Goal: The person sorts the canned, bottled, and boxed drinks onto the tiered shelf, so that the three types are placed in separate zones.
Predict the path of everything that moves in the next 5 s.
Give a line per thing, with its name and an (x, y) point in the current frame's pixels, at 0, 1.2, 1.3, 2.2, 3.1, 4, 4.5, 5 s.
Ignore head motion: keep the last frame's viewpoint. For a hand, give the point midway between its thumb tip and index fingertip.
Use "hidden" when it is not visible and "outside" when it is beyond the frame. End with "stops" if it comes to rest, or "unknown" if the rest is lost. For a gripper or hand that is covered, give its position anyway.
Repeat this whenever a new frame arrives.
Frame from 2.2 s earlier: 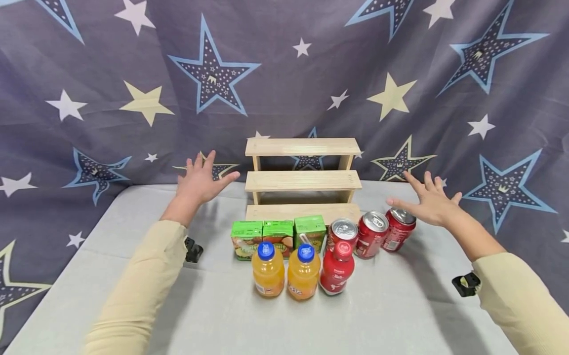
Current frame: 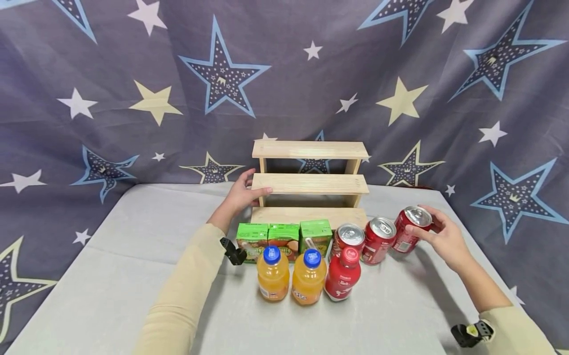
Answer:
red soda can: (412, 229) (402, 182) (399, 179) (361, 146) (321, 125) (298, 128) (283, 131) (280, 132)
right hand: (407, 217) (401, 165) (397, 163) (356, 125) (314, 105) (290, 107) (276, 111) (274, 112)

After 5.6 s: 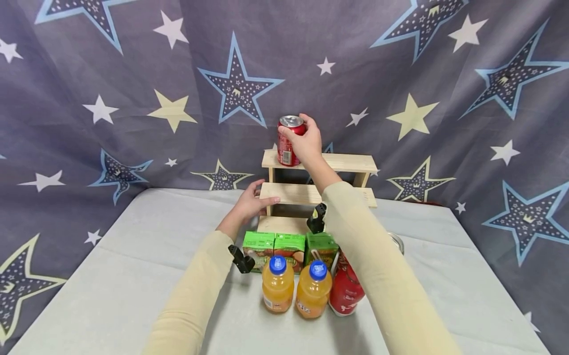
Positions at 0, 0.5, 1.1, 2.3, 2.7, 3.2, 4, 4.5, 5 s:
red soda can: (396, 248) (396, 248) (396, 248) (396, 248) (396, 248) (396, 248) (396, 248) (396, 248) (398, 260)
right hand: (286, 120) (287, 124) (309, 135) (344, 187) (358, 214) (375, 227) (391, 242) (388, 249) (385, 249)

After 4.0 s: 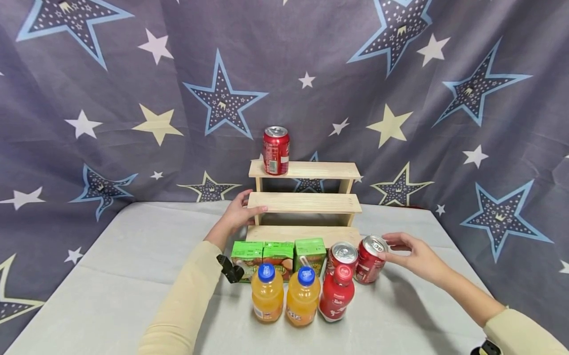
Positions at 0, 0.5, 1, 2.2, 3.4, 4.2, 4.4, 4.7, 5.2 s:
red soda can: (371, 259) (371, 259) (371, 256) (371, 257) (384, 231) (362, 203) (359, 200) (356, 194) (342, 179)
right hand: (375, 244) (373, 251) (370, 252) (368, 251) (382, 226) (362, 198) (359, 194) (356, 187) (343, 171)

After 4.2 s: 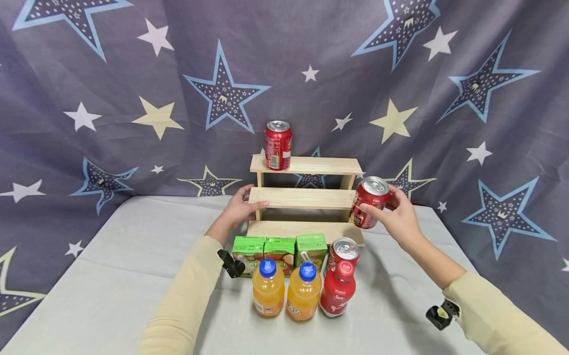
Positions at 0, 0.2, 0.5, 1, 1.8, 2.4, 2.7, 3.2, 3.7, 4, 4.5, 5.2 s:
red soda can: (369, 202) (366, 198) (363, 192) (349, 177) (332, 163) (322, 157) (317, 155) (312, 153) (309, 151) (308, 150) (306, 145) (306, 145)
right hand: (365, 194) (361, 190) (359, 183) (346, 168) (328, 154) (318, 146) (314, 144) (307, 142) (304, 141) stops

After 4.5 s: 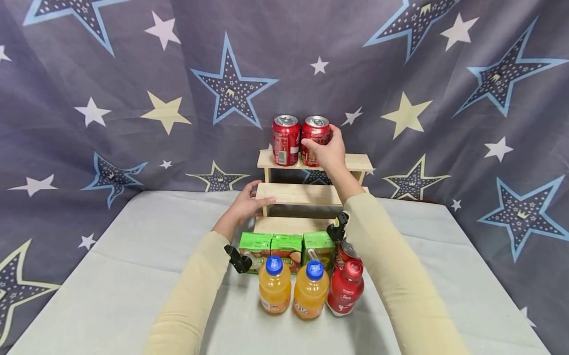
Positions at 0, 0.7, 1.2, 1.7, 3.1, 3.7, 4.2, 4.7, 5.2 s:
right hand: (311, 132) (311, 132) (315, 134) (322, 142) (331, 184) (337, 216) (344, 239) (352, 250) (348, 256)

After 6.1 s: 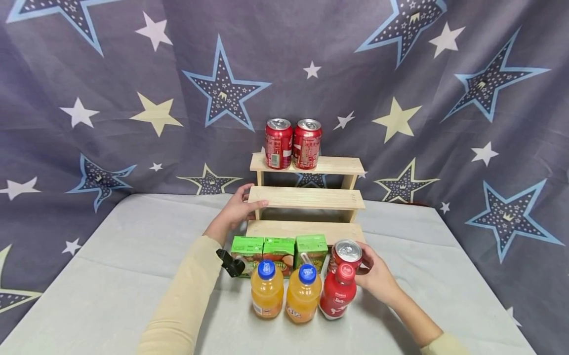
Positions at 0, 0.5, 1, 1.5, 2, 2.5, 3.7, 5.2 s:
red soda can: (346, 258) (352, 258) (366, 251) (374, 238) (375, 230) (375, 217) (369, 181) (351, 154)
right hand: (341, 258) (348, 255) (363, 244) (371, 229) (373, 220) (373, 207) (365, 170) (348, 144)

